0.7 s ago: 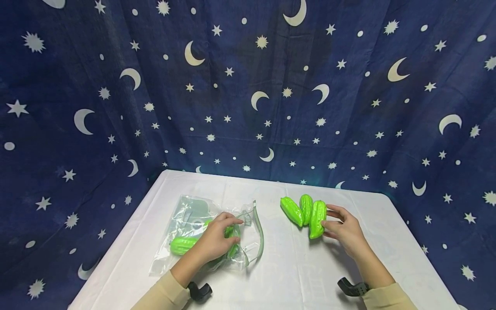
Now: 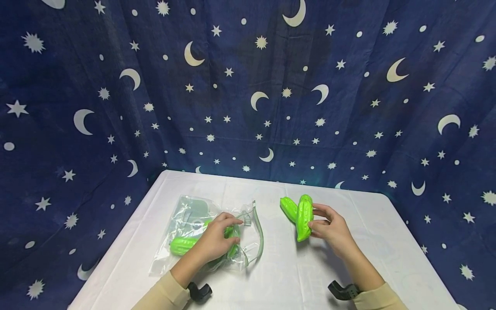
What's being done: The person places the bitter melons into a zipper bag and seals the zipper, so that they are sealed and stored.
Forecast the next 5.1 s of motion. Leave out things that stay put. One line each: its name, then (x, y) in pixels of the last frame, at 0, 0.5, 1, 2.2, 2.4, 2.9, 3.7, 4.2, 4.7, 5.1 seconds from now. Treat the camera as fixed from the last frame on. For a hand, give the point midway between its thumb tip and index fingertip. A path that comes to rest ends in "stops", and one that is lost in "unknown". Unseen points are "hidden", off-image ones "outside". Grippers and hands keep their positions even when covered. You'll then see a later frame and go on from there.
green bitter melon: (305, 220) (290, 225) (280, 230) (256, 234) (253, 235) (250, 236) (248, 237) (247, 238) (246, 237) (241, 239)
right hand: (312, 215) (297, 220) (287, 223) (262, 227) (259, 228) (255, 231) (253, 233) stops

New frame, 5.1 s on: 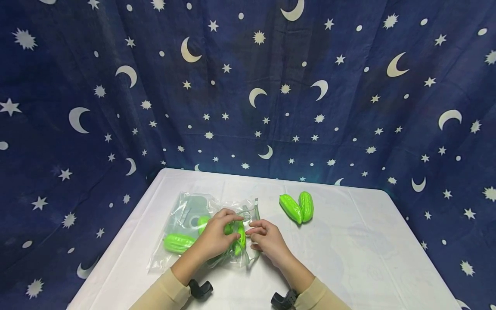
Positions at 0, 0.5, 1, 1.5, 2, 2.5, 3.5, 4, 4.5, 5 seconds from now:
right hand: (251, 233) (249, 234) (247, 236) (250, 233) (255, 228) (264, 224) (286, 216) (300, 210) (311, 206) (316, 206)

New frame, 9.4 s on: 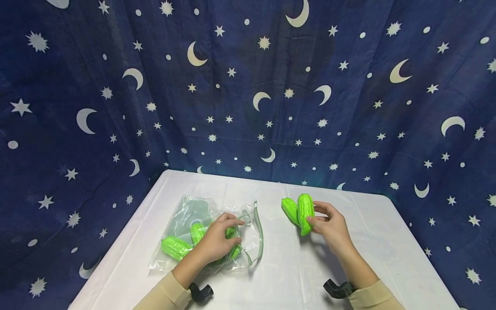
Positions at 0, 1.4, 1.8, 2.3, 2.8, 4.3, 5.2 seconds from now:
green bitter melon: (305, 214) (274, 231) (266, 234) (260, 235) (254, 237) (248, 238) (245, 239)
right hand: (312, 211) (279, 227) (272, 229) (265, 230) (259, 233) (255, 235) (257, 237)

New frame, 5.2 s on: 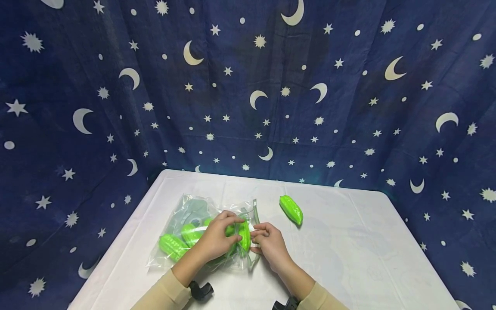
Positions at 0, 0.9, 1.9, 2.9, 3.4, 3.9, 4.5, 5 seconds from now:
right hand: (255, 234) (251, 237) (252, 236) (259, 232) (268, 224) (278, 215) (290, 208) (298, 203)

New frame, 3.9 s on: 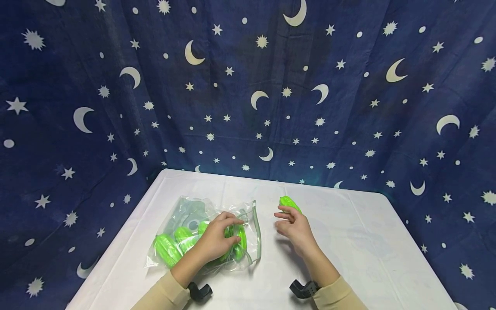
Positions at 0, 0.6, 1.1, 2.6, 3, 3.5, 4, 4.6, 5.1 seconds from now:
green bitter melon: (289, 205) (289, 205) (289, 205) (291, 212) (290, 213) (288, 216) (281, 221) (270, 227) (266, 229)
right hand: (278, 216) (290, 209) (298, 204) (299, 207) (299, 209) (295, 214) (287, 218) (276, 225) (271, 227)

